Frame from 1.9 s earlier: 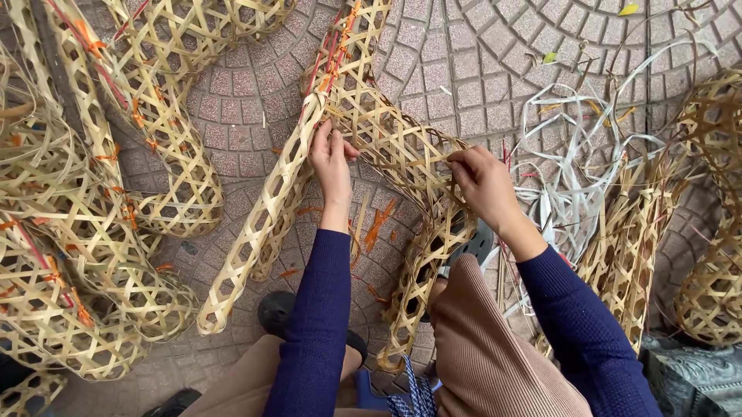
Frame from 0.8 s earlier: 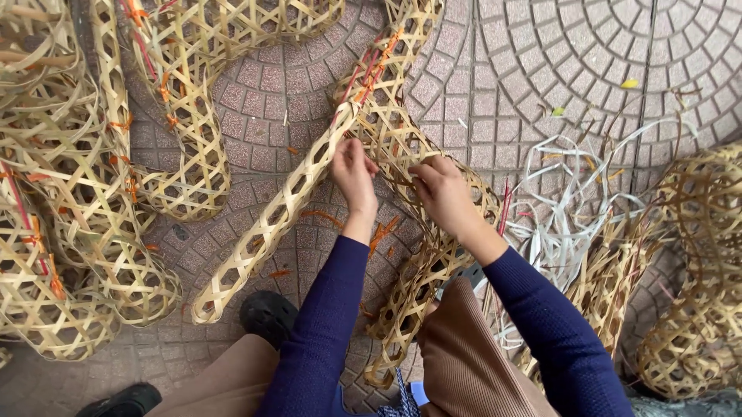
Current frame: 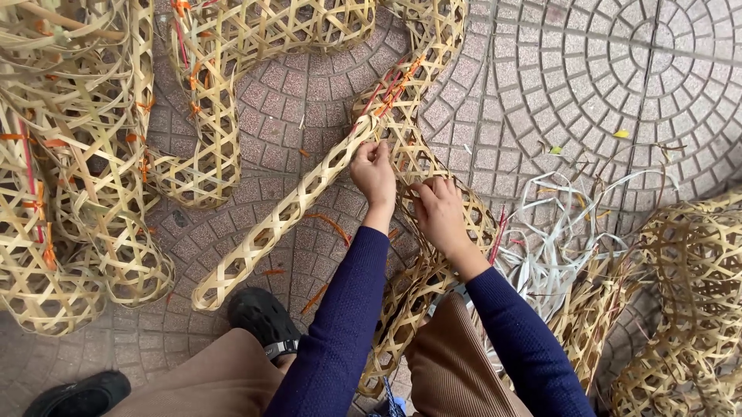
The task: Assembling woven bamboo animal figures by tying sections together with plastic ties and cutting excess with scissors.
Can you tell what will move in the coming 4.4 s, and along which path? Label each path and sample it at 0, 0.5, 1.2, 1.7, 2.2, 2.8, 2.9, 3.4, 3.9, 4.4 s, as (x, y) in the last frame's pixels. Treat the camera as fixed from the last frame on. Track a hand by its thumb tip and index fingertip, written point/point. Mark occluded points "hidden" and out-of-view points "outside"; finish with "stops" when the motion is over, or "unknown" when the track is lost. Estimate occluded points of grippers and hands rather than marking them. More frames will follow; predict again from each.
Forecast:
woven bamboo horse with orange-tied front legs: (412, 160) (411, 158) (410, 159) (408, 161) (428, 173) (474, 145) (486, 138) (429, 123) (417, 117) (430, 165)
left hand: (385, 145)/(383, 145) (370, 151)/(371, 147) (376, 152)/(373, 147) (376, 153)/(377, 146) (381, 204)/(387, 194) (382, 250)/(381, 232) (366, 237)/(371, 224) (314, 214)/(357, 186) (314, 220)/(311, 181) (340, 265)/(330, 245)
right hand: (415, 197)/(412, 187) (418, 197)/(413, 188) (409, 202)/(413, 186) (406, 205)/(411, 187) (505, 226)/(500, 223) (467, 265)/(482, 239) (471, 267)/(492, 233) (407, 239)/(422, 207) (467, 255)/(470, 253) (515, 284)/(516, 284)

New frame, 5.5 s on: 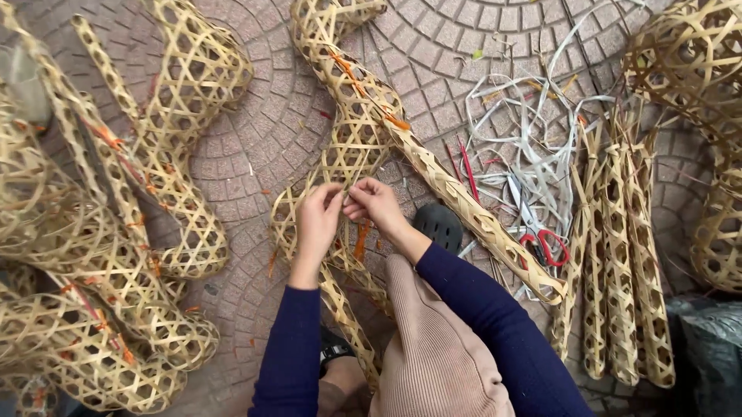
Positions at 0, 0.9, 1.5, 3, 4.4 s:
left hand: (340, 198)/(343, 189) (348, 187)/(354, 180) (348, 180)/(354, 170) (323, 178)/(327, 166) (370, 380)/(360, 273)
right hand: (353, 189)/(351, 192) (382, 164)/(382, 148) (376, 158)/(380, 146) (357, 172)/(351, 164) (674, 358)/(737, 287)

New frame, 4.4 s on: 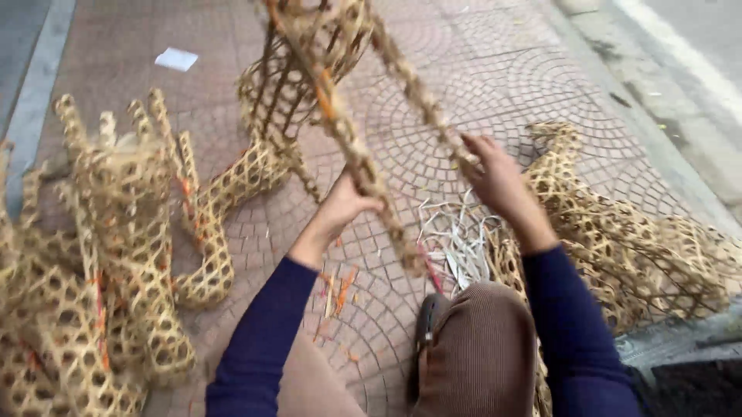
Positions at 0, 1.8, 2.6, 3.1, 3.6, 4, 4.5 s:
woven bamboo horse with orange-tied front legs: (307, 58) (337, 164) (291, 162) (298, 149) (284, 159) (272, 158) (236, 84)
left hand: (378, 210)/(376, 164) (307, 252)/(295, 221) (303, 238)/(302, 222) (307, 242)/(292, 206) (302, 227)/(297, 208) (313, 222)/(311, 220) (201, 109)/(193, 97)
right hand: (458, 165)/(460, 145) (385, 217)/(382, 209) (256, 78)/(258, 68) (257, 107)/(271, 30) (258, 105)/(262, 47) (307, 95)/(308, 52) (439, 168)/(459, 165)

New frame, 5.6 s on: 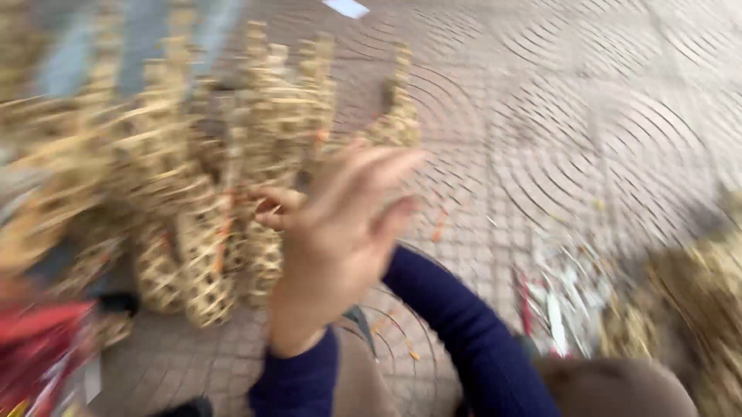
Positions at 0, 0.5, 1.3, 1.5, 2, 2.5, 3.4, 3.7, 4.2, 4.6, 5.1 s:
woven bamboo horse without front legs: outside outside outside outside (478, 146) (457, 157) (471, 190) (484, 190) (489, 152) (513, 206) (508, 227)
right hand: (268, 214)/(262, 184) (654, 291)/(654, 291) outside outside (631, 324)/(627, 274) (615, 287)/(612, 240) (517, 224)/(524, 222) (518, 227)/(520, 228) (479, 284)/(484, 282) (583, 261)/(601, 198) (582, 236)/(573, 185)

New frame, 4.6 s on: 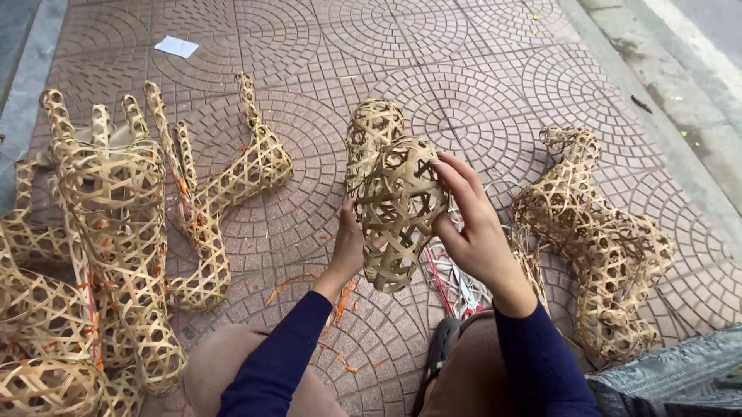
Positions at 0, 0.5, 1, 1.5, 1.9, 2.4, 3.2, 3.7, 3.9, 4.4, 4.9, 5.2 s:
woven bamboo horse without front legs: (388, 185) (390, 206) (390, 208) (350, 170) (330, 156) (414, 88) (361, 136) (439, 91) (489, 94) (478, 116) (468, 122) (469, 109)
left hand: (384, 231)/(352, 196) (373, 235)/(354, 185) (369, 239)/(363, 193) (362, 230)/(351, 207) (349, 201)/(314, 172) (377, 193)/(324, 148) (346, 224)/(339, 208) (341, 192)/(349, 178) (359, 196)/(366, 192) (363, 195)/(374, 200) (363, 197)/(373, 198) (370, 198)/(366, 191)
right hand: (441, 217)/(430, 160) (434, 196)/(404, 156) (423, 220)/(349, 213) (364, 129)/(325, 94) (377, 152)/(375, 82) (433, 189)/(443, 179) (420, 217)/(407, 213) (444, 198)/(441, 200) (456, 197)/(445, 211) (456, 215)/(444, 216) (453, 213)/(440, 215) (455, 208)/(435, 213)

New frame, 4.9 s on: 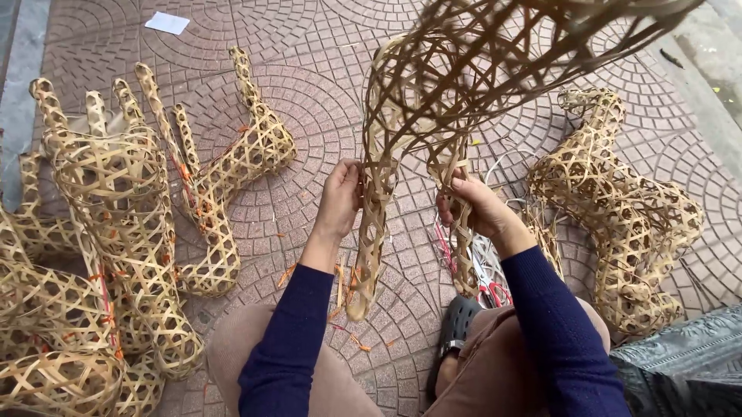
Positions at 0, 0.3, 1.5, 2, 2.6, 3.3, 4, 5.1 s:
woven bamboo horse without front legs: (470, 75) (471, 61) (332, 70) (332, 69) (364, 55) (360, 137) (413, 162) (374, 164)
left hand: (357, 165)/(368, 165) (364, 166)/(360, 158) (370, 167)/(344, 149) (377, 166)/(346, 151) (365, 167)/(331, 140) (252, 142)/(285, 90) (382, 214)/(367, 152) (333, 211)/(341, 159)
right hand: (453, 179)/(440, 181) (455, 172)/(434, 180) (405, 212)/(393, 211) (380, 221)/(380, 223) (451, 177)/(437, 165) (421, 201)/(442, 170) (472, 182)/(448, 176) (409, 201)/(372, 152)

